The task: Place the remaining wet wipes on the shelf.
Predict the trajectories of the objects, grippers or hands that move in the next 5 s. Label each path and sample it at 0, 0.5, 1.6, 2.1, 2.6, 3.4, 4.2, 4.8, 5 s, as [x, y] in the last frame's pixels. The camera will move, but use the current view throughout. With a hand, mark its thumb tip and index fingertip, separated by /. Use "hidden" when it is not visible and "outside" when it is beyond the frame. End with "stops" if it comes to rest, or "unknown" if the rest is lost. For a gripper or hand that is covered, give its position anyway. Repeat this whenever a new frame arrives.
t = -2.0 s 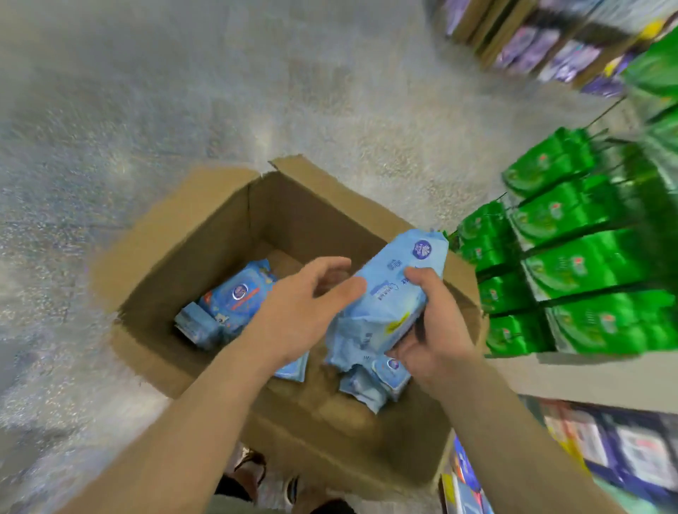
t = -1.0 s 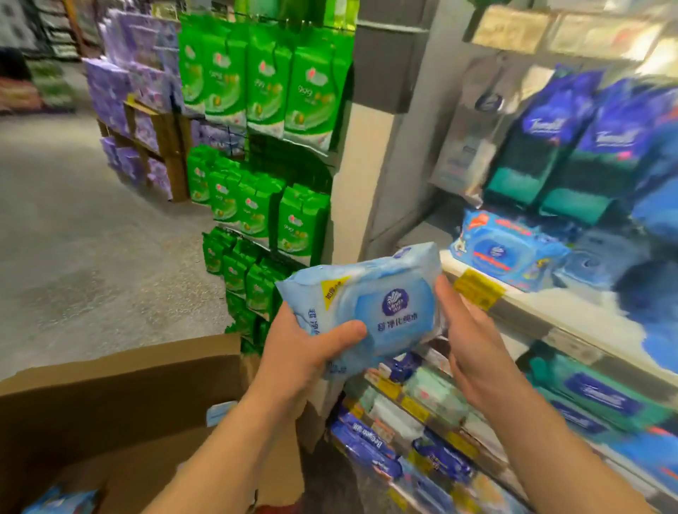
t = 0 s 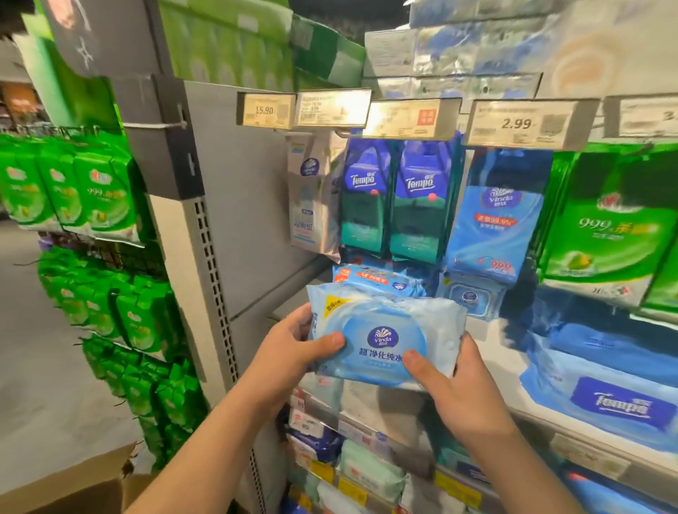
large light blue wet wipes pack: [386, 337] [371, 286] [365, 313] [358, 317] stops
left hand: [346, 342]/[344, 311] [334, 293]/[337, 269] [329, 323]/[333, 299] [304, 350]/[294, 323] outside/[80, 489] outside outside outside outside
right hand: [405, 351]/[428, 326] [368, 319]/[401, 279] [366, 353]/[399, 307] [371, 364]/[391, 339] [162, 495]/[175, 462] outside outside outside outside

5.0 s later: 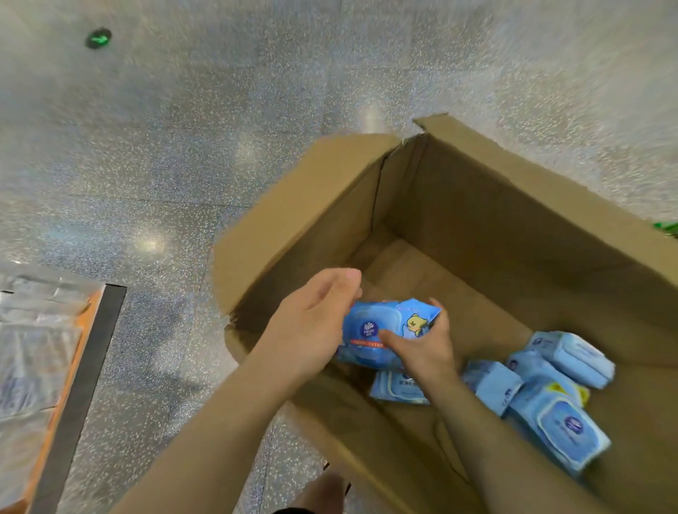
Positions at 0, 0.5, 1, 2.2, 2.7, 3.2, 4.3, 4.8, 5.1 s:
blue cartoon wet wipes pack: [381, 333] outside hidden hidden hidden hidden hidden hidden hidden
left hand: [352, 270]/[367, 276] [657, 372]/[613, 349] unknown
right hand: [376, 334]/[423, 302] outside unknown

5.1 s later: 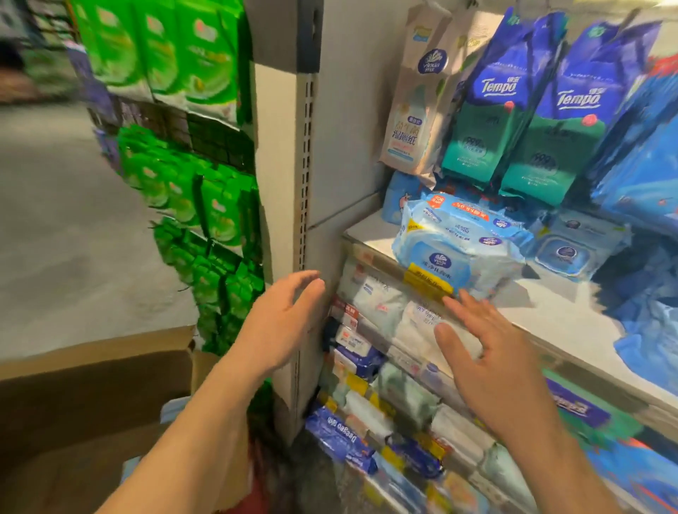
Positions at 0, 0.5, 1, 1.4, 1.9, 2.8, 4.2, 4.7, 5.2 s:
small light blue wet wipes pack: hidden [175, 453] [175, 453] [175, 453] [167, 452] [0, 483] outside outside outside
small light blue wet wipes pack: hidden [133, 483] [133, 483] [133, 483] [133, 483] hidden [51, 477] [22, 484] outside
small light blue wet wipes pack: hidden [179, 411] [179, 411] [179, 411] [179, 411] [179, 411] hidden [148, 408] [192, 407]
left hand: [318, 277]/[319, 267] outside/[23, 440] outside outside outside [11, 473]/[10, 468] outside outside outside
right hand: [438, 322]/[439, 298] [235, 468]/[249, 404] [30, 466]/[58, 418] [43, 468]/[64, 429] [156, 489]/[181, 421] outside outside [102, 411]/[127, 405] [156, 419]/[184, 398]

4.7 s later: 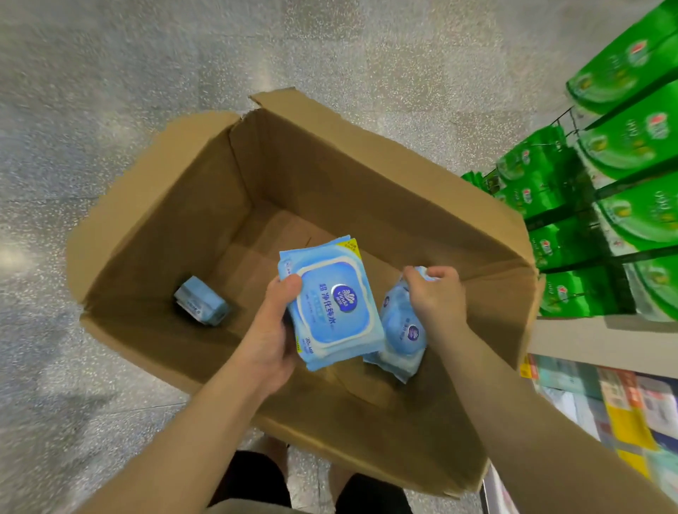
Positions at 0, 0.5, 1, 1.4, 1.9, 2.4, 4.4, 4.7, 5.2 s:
small light blue wet wipes pack: [334, 318] [262, 293] [369, 347] outside hidden hidden hidden hidden hidden
small light blue wet wipes pack: [333, 300] [257, 280] [366, 311] [675, 505] outside hidden hidden hidden hidden
small light blue wet wipes pack: [422, 276] [421, 277] [513, 286] outside hidden hidden hidden hidden hidden
left hand: [315, 279]/[331, 272] [234, 261]/[267, 251] [355, 278]/[377, 281] outside unknown
right hand: [408, 267]/[424, 272] [403, 276]/[437, 276] [537, 295]/[581, 260] unknown

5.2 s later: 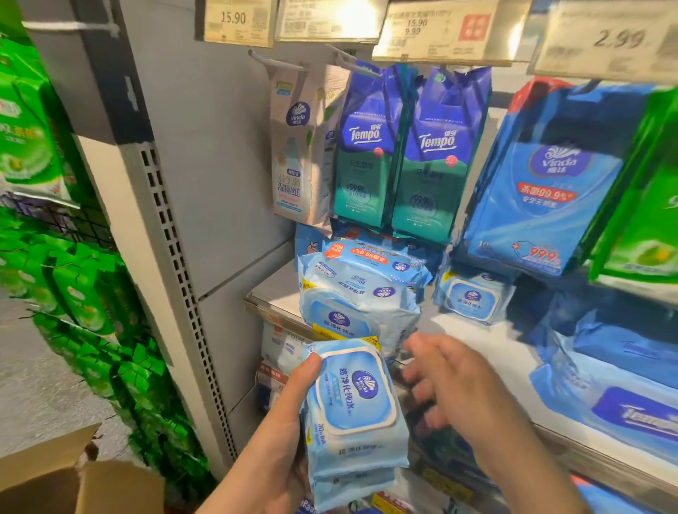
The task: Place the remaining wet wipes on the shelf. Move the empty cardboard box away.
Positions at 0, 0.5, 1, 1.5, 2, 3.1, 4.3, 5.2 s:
small light blue wet wipes pack: [355, 482] [361, 432] [357, 419] [357, 406] [377, 419] [490, 396] [487, 326] [452, 370]
small light blue wet wipes pack: [353, 403] [420, 410] [467, 326] [457, 308] [454, 305] [464, 299] stops
left hand: [330, 350]/[369, 364] [369, 379]/[368, 377] [371, 403]/[355, 380] [365, 387]/[344, 362] [388, 394]/[361, 371] [468, 374]/[448, 347] [481, 345]/[473, 319] outside/[211, 462]
right hand: [404, 332]/[400, 354] [420, 383]/[418, 391] [451, 329]/[484, 305] [453, 312]/[461, 277] [453, 311]/[459, 273] [493, 415]/[493, 399] [474, 347]/[493, 321] [283, 474]/[276, 436]

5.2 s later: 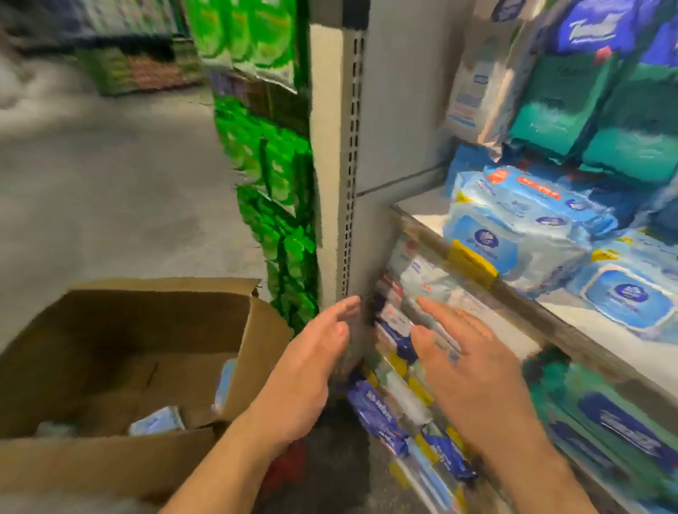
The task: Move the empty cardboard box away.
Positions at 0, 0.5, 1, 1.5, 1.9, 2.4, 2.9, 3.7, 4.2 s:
small light blue wet wipes pack: [55, 429] [55, 429] [55, 429] [55, 429] [55, 429] [68, 419] [51, 388] [13, 378] [43, 357]
small light blue wet wipes pack: [157, 423] [157, 423] [157, 423] [157, 423] [157, 423] [157, 423] [157, 423] [142, 424] [79, 310]
left hand: [342, 321]/[359, 299] outside outside outside outside/[14, 352] outside/[18, 353] [52, 382]/[61, 370] [10, 361]/[21, 363] [40, 330]/[58, 331]
right hand: [414, 325]/[412, 301] [109, 375]/[130, 337] [94, 340]/[118, 317] [84, 366]/[103, 355] [43, 423]/[82, 400] [46, 429]/[67, 415] [51, 376]/[54, 371] [125, 444]/[162, 422] [62, 326]/[83, 317]

